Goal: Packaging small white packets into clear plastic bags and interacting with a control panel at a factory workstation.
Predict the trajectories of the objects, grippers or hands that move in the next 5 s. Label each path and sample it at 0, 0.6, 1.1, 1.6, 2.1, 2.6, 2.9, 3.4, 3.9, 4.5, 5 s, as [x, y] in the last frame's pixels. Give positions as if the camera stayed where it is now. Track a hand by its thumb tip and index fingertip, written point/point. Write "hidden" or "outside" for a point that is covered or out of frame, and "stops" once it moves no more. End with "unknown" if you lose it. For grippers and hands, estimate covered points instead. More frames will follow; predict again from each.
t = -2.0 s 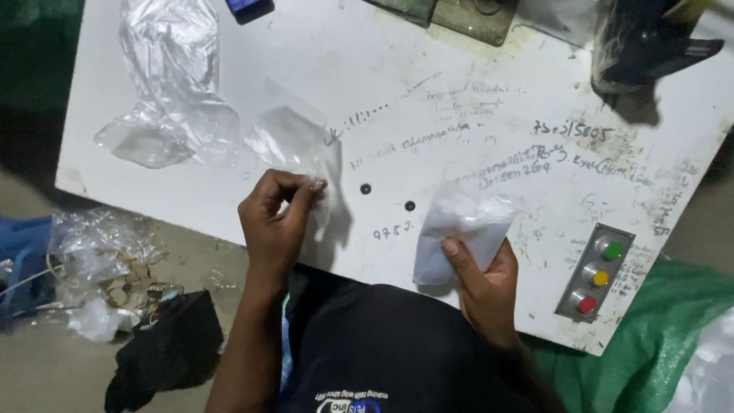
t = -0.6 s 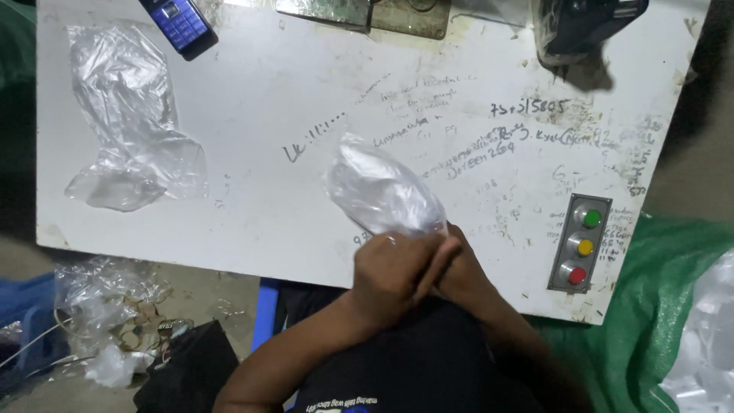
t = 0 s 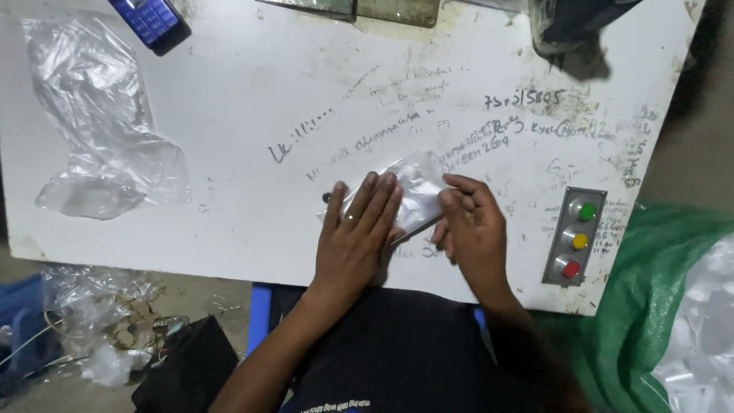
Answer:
white packet of folded plastic: [411, 197] [399, 206] [401, 243] [396, 255] [398, 251] [398, 259] [391, 229] [370, 199] [390, 193] [412, 232] [433, 225]
clear plastic bag: [406, 193] [398, 194] [401, 239] [397, 252] [398, 250] [398, 258] [391, 227] [370, 197] [390, 192] [412, 229] [434, 222]
left hand: [402, 226]/[402, 190] [393, 197]/[383, 177] [384, 219]/[384, 212] [385, 232]/[384, 229] [386, 219]/[382, 213] [391, 228]/[378, 225] [372, 246]/[359, 246] [385, 241]/[379, 246] [419, 229]/[410, 236] [409, 210]/[388, 191] [389, 214]/[383, 189]
right hand: [434, 202]/[440, 185] [390, 266]/[390, 224] [405, 258]/[405, 222] [406, 239]/[408, 224] [399, 222]/[403, 213] [401, 229]/[404, 215] [515, 127]/[525, 112] [640, 10]/[637, 51] [449, 199]/[443, 219] [421, 200]/[437, 234] [435, 226]/[436, 210]

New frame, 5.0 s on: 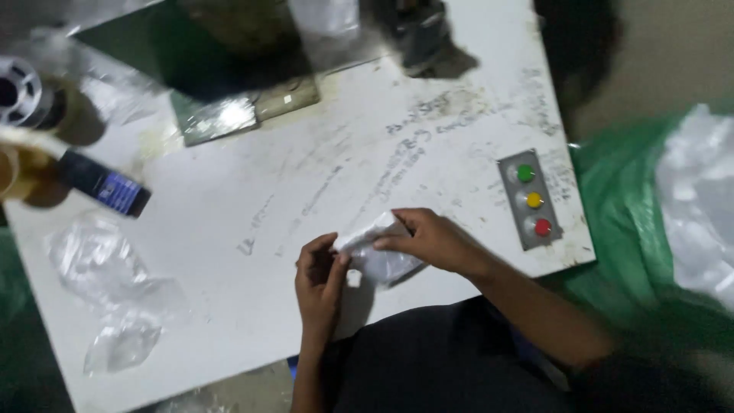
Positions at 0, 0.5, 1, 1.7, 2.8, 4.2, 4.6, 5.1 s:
white packet of folded plastic: [327, 21] [327, 21] [327, 21] [327, 21] [327, 21] [374, 78] [416, 151] [403, 331]
white packet of folded plastic: hidden hidden hidden [176, 12] [176, 12] [63, 93] [308, 195] [298, 208]
left hand: [342, 256]/[330, 237] [352, 241]/[348, 234] [153, 175]/[108, 170] [174, 162]/[135, 153] [281, 150]/[247, 131] [23, 90]/outside [281, 184]/[226, 170] [384, 347]/[386, 368]
right hand: [374, 250]/[376, 235] [683, 200]/[729, 176] [566, 124]/[580, 97] [319, 194]/[319, 190] [310, 198]/[306, 195] [384, 120]/[410, 88] [414, 175]/[444, 148] [427, 290]/[420, 263]

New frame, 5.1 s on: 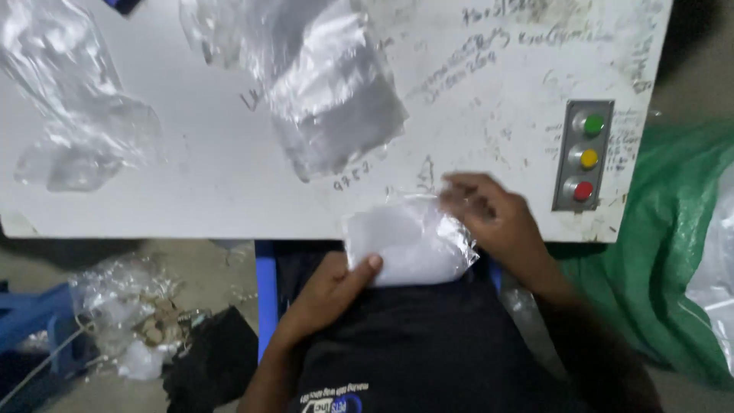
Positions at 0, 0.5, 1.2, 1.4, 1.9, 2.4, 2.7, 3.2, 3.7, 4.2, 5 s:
white packet of folded plastic: [407, 243] [385, 211] [412, 197] [414, 199] [454, 178] [271, 212] [290, 235] [281, 223] [356, 217] [462, 194] [375, 219]
clear plastic bag: [69, 164] [69, 164] [69, 164] [78, 153] [279, 182] [276, 250] [254, 221] [237, 237] [165, 214] [370, 187] [345, 167]
left hand: [375, 257]/[369, 280] [383, 230]/[388, 225] [47, 195]/[40, 203] [75, 170]/[67, 175] [256, 191]/[265, 183] [277, 240]/[280, 226] [266, 252]/[264, 239] [214, 258]/[217, 247] [170, 257]/[163, 261] [267, 210]/[273, 169] [353, 189]/[345, 198]
right hand: [442, 213]/[443, 183] [400, 237]/[408, 213] [409, 205]/[422, 171] [410, 205]/[424, 169] [442, 190]/[479, 141] [286, 212]/[275, 191] [312, 237]/[303, 209] [303, 220]/[290, 203] [367, 228]/[358, 192] [483, 147]/[413, 174] [398, 222]/[390, 177]

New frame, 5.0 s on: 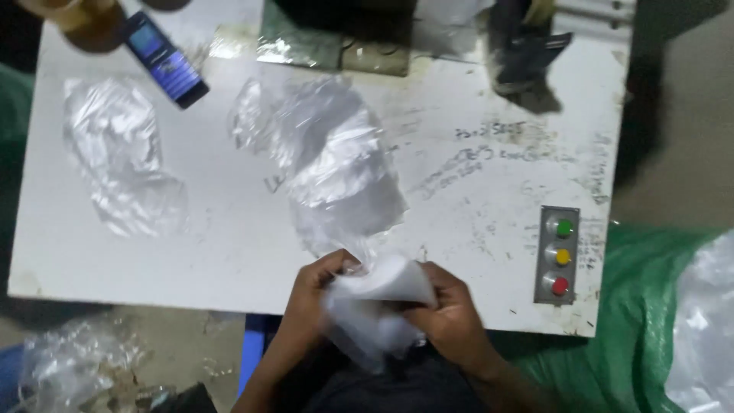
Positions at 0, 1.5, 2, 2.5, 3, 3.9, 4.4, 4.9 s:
white packet of folded plastic: [378, 304] [556, 201] [491, 257] [590, 242] [507, 235] [460, 243] [457, 239] [432, 230]
clear plastic bag: [356, 255] [467, 187] [467, 187] [467, 187] [478, 224] [446, 227] [446, 210] [416, 223]
left hand: [360, 274]/[353, 282] [436, 192]/[416, 154] [493, 231]/[489, 196] [459, 233]/[442, 230] [463, 224]/[459, 225] [467, 247]/[465, 241] [450, 216]/[450, 207] [487, 273]/[484, 260]
right hand: [399, 308]/[394, 265] [566, 220]/[553, 217] [483, 290]/[484, 246] [568, 237]/[569, 235] [494, 237]/[502, 221] [461, 251]/[448, 217] [465, 238]/[452, 209] [464, 255]/[446, 247]

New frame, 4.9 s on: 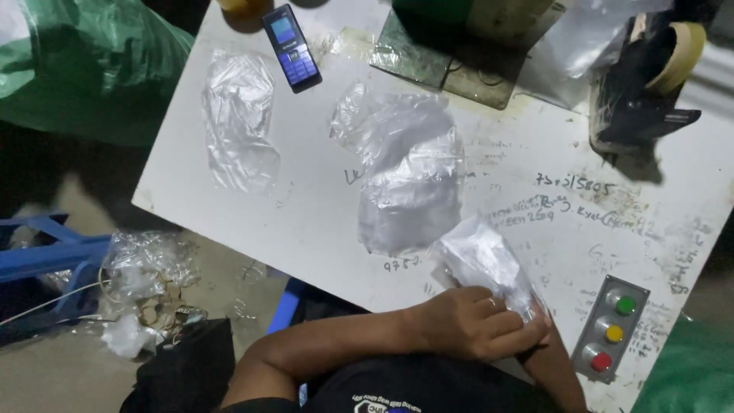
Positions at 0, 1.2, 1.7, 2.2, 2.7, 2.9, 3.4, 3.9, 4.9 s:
white packet of folded plastic: [491, 266] [503, 278] [486, 311] [474, 304] [476, 307] [507, 267] [503, 240] [529, 242] hidden
clear plastic bag: [482, 258] [517, 265] [494, 307] [480, 299] [484, 302] [517, 265] [511, 240] [540, 242] hidden
left hand: [540, 329]/[541, 317] [504, 264]/[498, 255] [487, 295]/[491, 279] [473, 282]/[474, 272] [477, 288]/[471, 279] [489, 275]/[485, 272] [504, 279]/[496, 281] [532, 274]/[523, 278] [439, 176]/[420, 164]
right hand: [516, 301]/[499, 287] [488, 320]/[521, 291] [489, 312]/[517, 270] [488, 303]/[497, 283] [500, 286]/[502, 268] [613, 212]/[629, 203] [685, 133]/[683, 156] [547, 272]/[544, 292] outside

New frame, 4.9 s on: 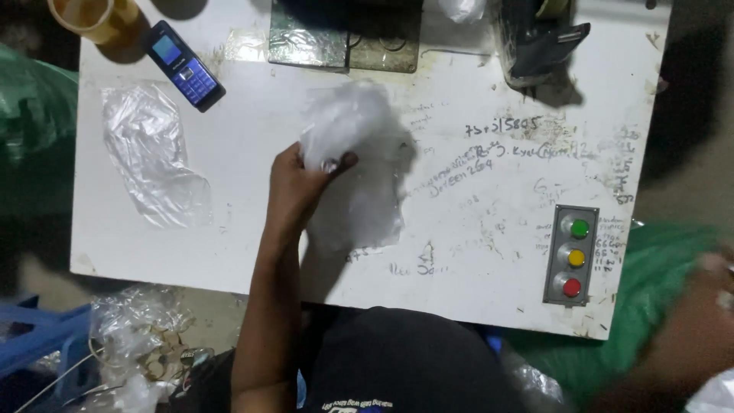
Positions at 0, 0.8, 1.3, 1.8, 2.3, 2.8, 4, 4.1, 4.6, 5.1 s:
white packet of folded plastic: [350, 161] [413, 248] [443, 224] [448, 245] [471, 237] [358, 239] [407, 253] [410, 261] [405, 216] [459, 211]
clear plastic bag: hidden hidden hidden [151, 160] [294, 194] [234, 242] [383, 205] [393, 212] [399, 205] [458, 207]
clear plastic bag: hidden hidden hidden [171, 163] [337, 188] [328, 188] stops
left hand: [355, 160]/[338, 152] [382, 256]/[344, 218] [217, 221]/[218, 221] [126, 184]/[137, 182] [262, 210]/[273, 222] [240, 242]/[242, 246] [404, 214]/[397, 232] [417, 218]/[404, 230] [481, 273]/[466, 274] [462, 245]/[469, 206]
right hand: [712, 259]/[725, 257] [420, 253]/[420, 244] [415, 233]/[427, 207] [423, 248]/[435, 226] [442, 249]/[467, 212] [350, 255]/[339, 213] [427, 272]/[408, 235] [410, 273]/[401, 251] [444, 269]/[436, 269] [477, 226]/[481, 219]

